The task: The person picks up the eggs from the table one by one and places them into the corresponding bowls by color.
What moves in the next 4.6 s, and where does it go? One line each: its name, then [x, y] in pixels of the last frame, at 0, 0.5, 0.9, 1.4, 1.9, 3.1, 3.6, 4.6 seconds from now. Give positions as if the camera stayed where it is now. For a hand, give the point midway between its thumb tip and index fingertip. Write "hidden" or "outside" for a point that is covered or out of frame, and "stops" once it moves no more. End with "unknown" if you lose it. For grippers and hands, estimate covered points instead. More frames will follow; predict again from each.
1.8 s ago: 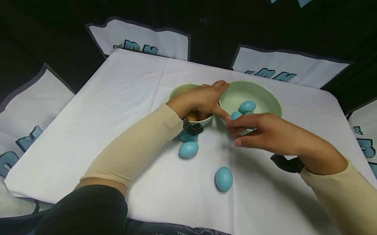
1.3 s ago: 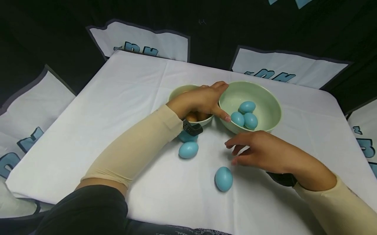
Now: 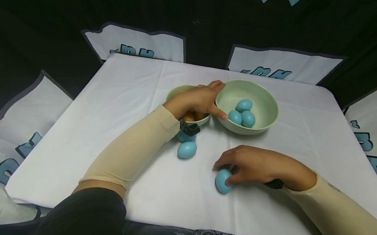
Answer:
light blue egg: [223, 181] [230, 185] [228, 181] [230, 168] [235, 151] [239, 123] [240, 114] [237, 108]
right hand: [216, 176] [222, 186] [221, 185] [223, 169] [229, 151] [233, 122] [234, 113] [231, 107]

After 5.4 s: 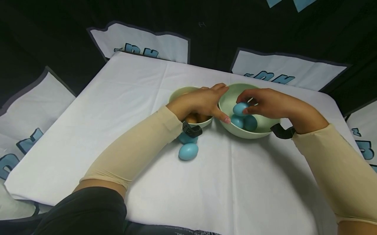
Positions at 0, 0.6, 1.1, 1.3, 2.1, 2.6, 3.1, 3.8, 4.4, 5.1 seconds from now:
light blue egg: [242, 110] [246, 108] [245, 108] [246, 109] [248, 114] [248, 115] stops
right hand: [235, 108] [240, 107] [240, 107] [240, 107] [241, 111] [241, 113] [243, 115] [239, 114] stops

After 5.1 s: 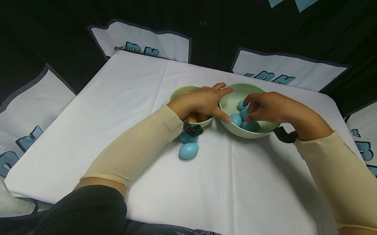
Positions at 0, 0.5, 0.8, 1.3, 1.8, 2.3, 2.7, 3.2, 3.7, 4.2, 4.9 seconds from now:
right hand: [238, 113] [237, 114] [236, 115] [233, 117] [230, 118] [225, 122] [222, 124] [221, 124] [219, 131] [208, 143] [200, 152]

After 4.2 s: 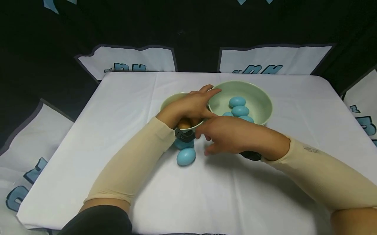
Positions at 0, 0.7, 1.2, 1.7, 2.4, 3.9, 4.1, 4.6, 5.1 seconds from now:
light blue egg: [186, 157] [186, 157] [186, 157] [186, 157] [189, 166] [196, 168] stops
right hand: [198, 147] [191, 157] [187, 164] [188, 167] [190, 169] [194, 169] [195, 170] stops

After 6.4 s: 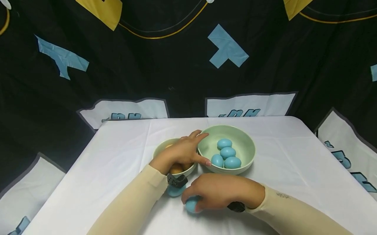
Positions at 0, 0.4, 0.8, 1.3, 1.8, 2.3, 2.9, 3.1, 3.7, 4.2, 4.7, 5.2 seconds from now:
light blue egg: [194, 205] [194, 198] [197, 192] [202, 181] [206, 170] [210, 163] [215, 157] [217, 155] [221, 149] [227, 144] [231, 143] [233, 141]
right hand: [186, 206] [186, 200] [188, 195] [193, 183] [199, 172] [202, 164] [206, 158] [208, 156] [213, 150] [219, 143] [222, 141] [225, 139]

